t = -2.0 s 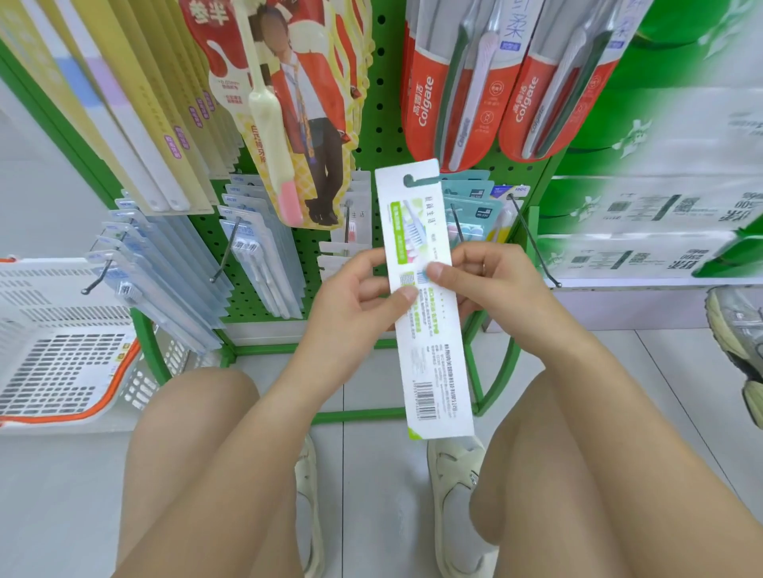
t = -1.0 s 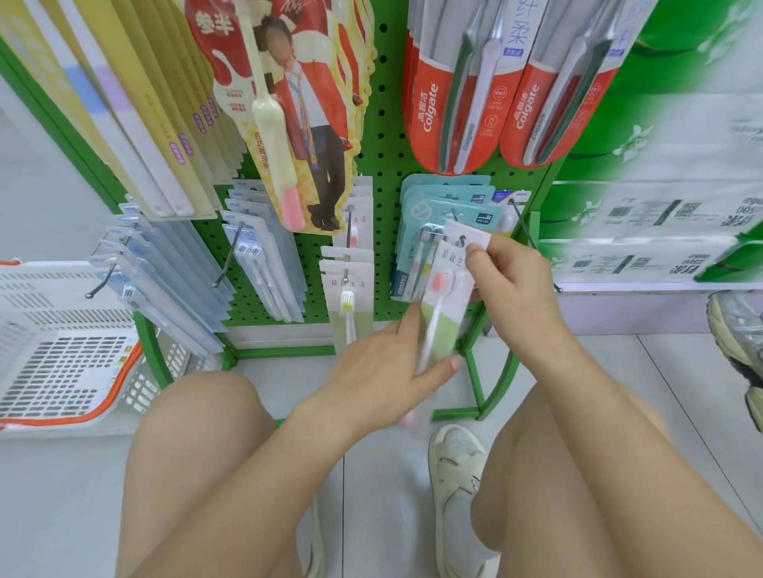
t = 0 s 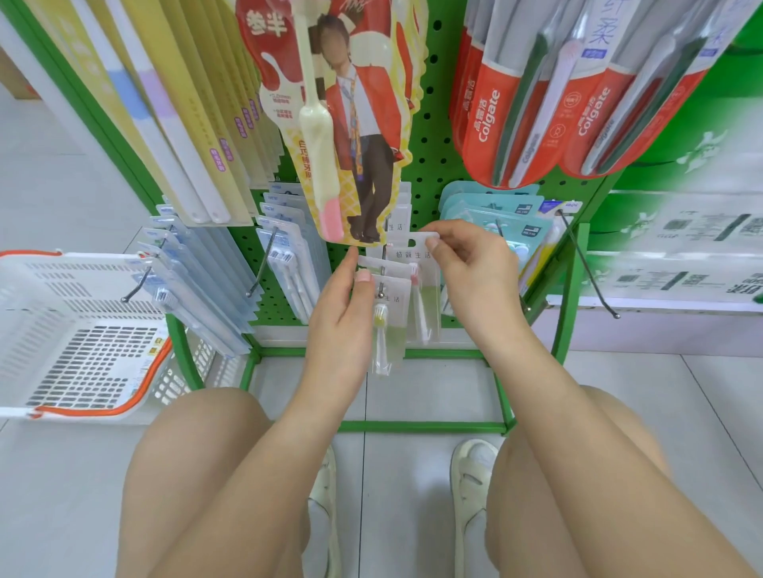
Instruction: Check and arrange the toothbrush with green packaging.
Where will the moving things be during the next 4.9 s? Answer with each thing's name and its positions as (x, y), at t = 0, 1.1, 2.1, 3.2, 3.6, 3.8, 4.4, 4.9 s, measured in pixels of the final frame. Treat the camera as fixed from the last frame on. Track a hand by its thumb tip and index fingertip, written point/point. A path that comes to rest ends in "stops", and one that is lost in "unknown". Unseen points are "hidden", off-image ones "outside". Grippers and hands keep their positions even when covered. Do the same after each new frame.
pink toothbrush in green and white pack: (421, 292) (403, 293) (391, 270) stops
pink toothbrush in green and white pack: (398, 223) (398, 223) (398, 238) (487, 369) (484, 378) (477, 372) (468, 322) (464, 297)
left hand: (364, 269)/(353, 237) (372, 266)/(357, 232) (365, 266)/(351, 235) (473, 310)/(456, 324) (461, 295)/(429, 338) (449, 283)/(420, 332) (443, 282)/(419, 276) (450, 297)/(407, 338)
right hand: (433, 236)/(418, 229) (408, 253)/(390, 243) (407, 217)/(400, 218) (516, 244)/(524, 257) (477, 256)/(479, 277) (465, 265)/(467, 282) (492, 251)/(484, 259) (487, 244)/(479, 232)

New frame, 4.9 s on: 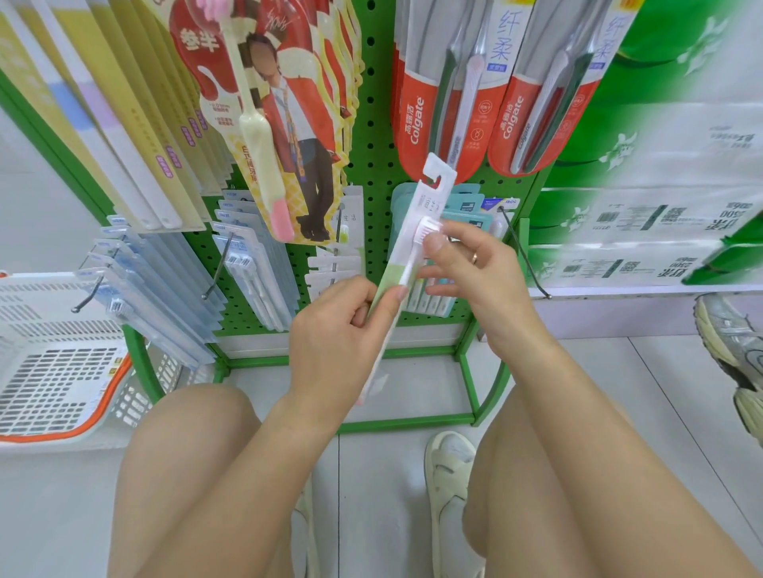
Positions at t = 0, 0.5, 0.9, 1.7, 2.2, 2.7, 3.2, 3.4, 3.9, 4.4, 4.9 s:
pink toothbrush in green and white pack: (399, 280) (424, 251) (467, 223) (497, 229) (508, 233) (489, 216) (419, 280) (422, 291) (414, 309) (422, 325) (432, 306)
left hand: (395, 285)/(359, 326) (410, 291)/(394, 283) (385, 273)/(396, 277) (404, 285)/(395, 267) (401, 281)/(409, 266) (395, 276)/(420, 283) (435, 304)/(429, 329) (432, 320)/(440, 324) (439, 347)/(445, 309) (435, 355)/(415, 282) (399, 298)/(406, 279)
right hand: (424, 235)/(418, 226) (443, 214)/(443, 218) (469, 214)/(464, 220) (491, 208)/(478, 229) (558, 181)/(490, 181) (481, 222)/(497, 222) (411, 286)/(409, 257) (423, 253)/(415, 268) (434, 249)/(421, 272) (474, 234)/(448, 218) (447, 226)/(434, 245)

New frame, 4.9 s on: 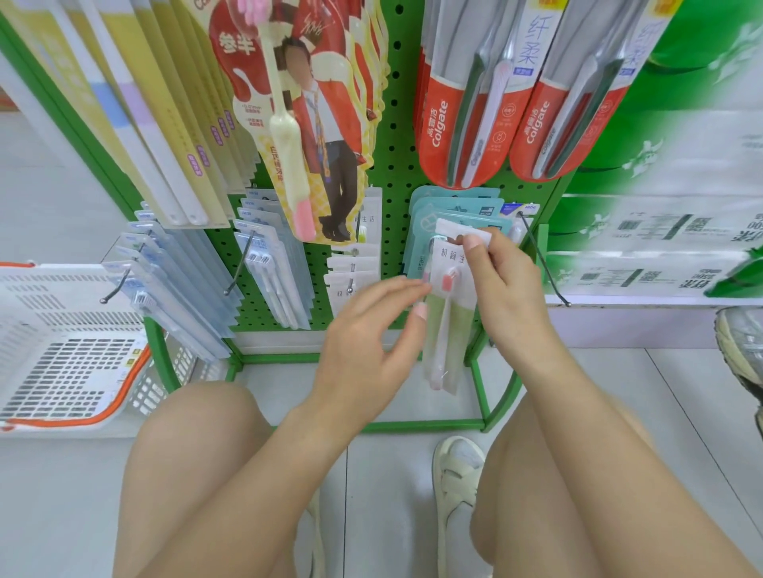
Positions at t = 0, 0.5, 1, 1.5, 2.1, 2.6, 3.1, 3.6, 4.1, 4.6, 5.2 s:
pink toothbrush in green and white pack: (449, 310) (404, 272) (376, 255) (371, 243) (367, 253) hidden hidden hidden hidden hidden hidden
yellow-green toothbrush in green and white pack: (368, 229) hidden hidden hidden (368, 226) (386, 255) (441, 308) (455, 349) (447, 336) (450, 289) (505, 250)
left hand: (418, 301)/(425, 282) (297, 272)/(302, 255) (311, 260)/(314, 249) (312, 263)/(321, 249) (315, 270)/(324, 257) (277, 257)/(283, 240) (403, 272)/(411, 260) (446, 289)/(426, 315) (446, 287)/(426, 300) (454, 303)/(441, 329) (437, 324)/(460, 300)
right hand: (467, 230)/(453, 249) (411, 227)/(402, 224) (381, 224)/(371, 225) (372, 224)/(360, 223) (378, 206)/(374, 205) (401, 218)/(393, 223) (499, 221)/(490, 223) (472, 235)/(467, 248) (466, 239)/(478, 284) (481, 218)/(469, 225) (579, 192)/(561, 207)

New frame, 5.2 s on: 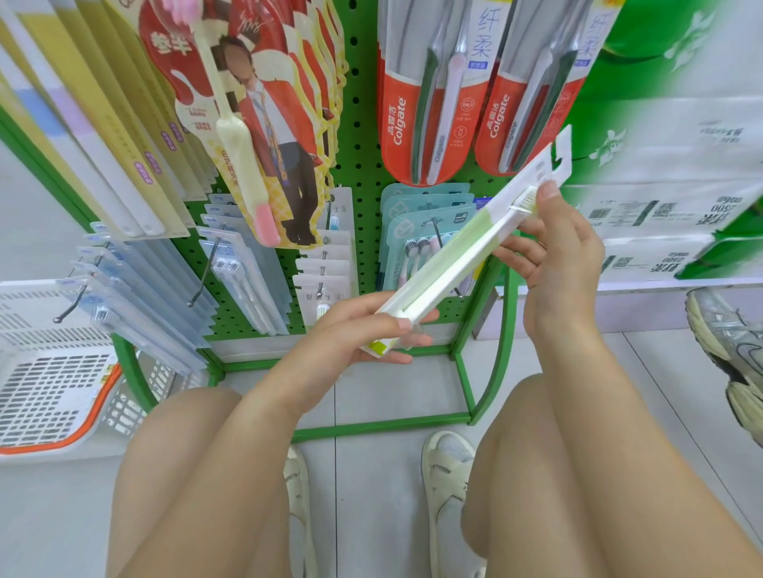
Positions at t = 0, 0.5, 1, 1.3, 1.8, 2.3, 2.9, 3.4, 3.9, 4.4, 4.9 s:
yellow-green toothbrush in green and white pack: (465, 248) (469, 251) (492, 277) (497, 257) (452, 295) (418, 328) (407, 324) (411, 302) (369, 264) (362, 256) (351, 250)
left hand: (407, 325)/(430, 298) (407, 332)/(431, 299) (435, 347)/(431, 312) (422, 314)/(426, 302) (429, 331)/(440, 336) (423, 307)/(426, 347) (439, 324)/(410, 324) (291, 267)/(319, 300) (283, 249)/(290, 245) (289, 241)/(304, 233) (293, 246)/(311, 237)
right hand: (541, 185)/(524, 200) (541, 182)/(529, 206) (540, 186)/(556, 203) (606, 189)/(555, 190) (494, 210)/(498, 223) (432, 255)/(431, 250) (456, 227)/(433, 232) (443, 222)/(432, 242) (388, 205)/(384, 237) (366, 204)/(360, 227) (348, 209)/(348, 233)

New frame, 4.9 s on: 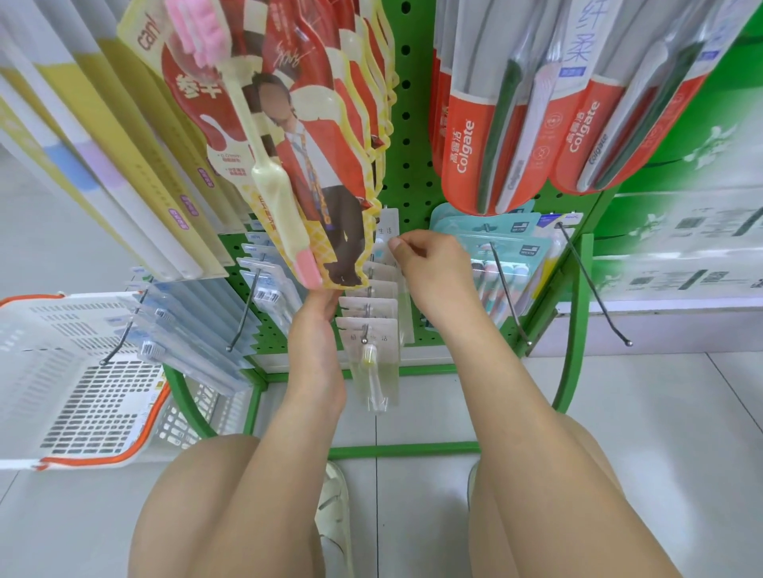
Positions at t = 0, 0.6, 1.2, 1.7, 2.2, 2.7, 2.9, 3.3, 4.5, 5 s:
blue toothbrush in green and white pack: hidden hidden (382, 255) (408, 293) (413, 310) (473, 356) (497, 381) (471, 443) (464, 418) (476, 426)
left hand: (336, 280)/(355, 269) (317, 286)/(343, 274) (299, 293)/(335, 279) (311, 294)/(346, 287) (309, 313)/(310, 298) (353, 355)/(343, 325) (466, 400)/(448, 360) (502, 492)/(487, 464) (434, 470)/(459, 448) (449, 466)/(465, 492)
right hand: (395, 236)/(395, 266) (404, 217)/(403, 195) (401, 223)/(394, 239) (414, 216)/(407, 228) (433, 238)/(424, 245) (495, 265)/(483, 267) (520, 281)/(507, 284) (508, 332)/(499, 355) (485, 366)/(489, 339) (497, 356)/(520, 330)

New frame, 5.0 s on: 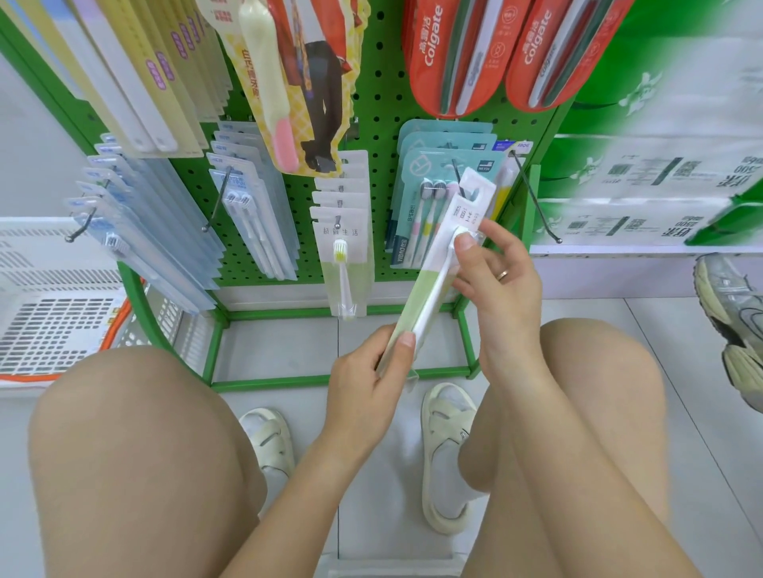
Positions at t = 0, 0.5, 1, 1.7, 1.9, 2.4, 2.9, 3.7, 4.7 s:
blue toothbrush in green and white pack: (434, 277) (421, 283) (463, 258) (466, 247) (470, 252) (450, 280) (443, 281) (434, 308) (442, 289)
left hand: (408, 331)/(421, 353) (396, 319)/(401, 343) (427, 351)/(400, 319) (403, 328)/(408, 321) (408, 344)/(430, 336) (429, 343)/(443, 334) (428, 362)/(437, 344) (425, 351)/(434, 339) (394, 273)/(356, 220)
right hand: (454, 233)/(473, 217) (432, 262)/(425, 253) (490, 238)/(492, 232) (486, 232)/(475, 218) (472, 233)/(461, 238) (457, 249)/(452, 260) (440, 261)/(433, 252) (435, 243)/(435, 302) (466, 214)/(462, 215)

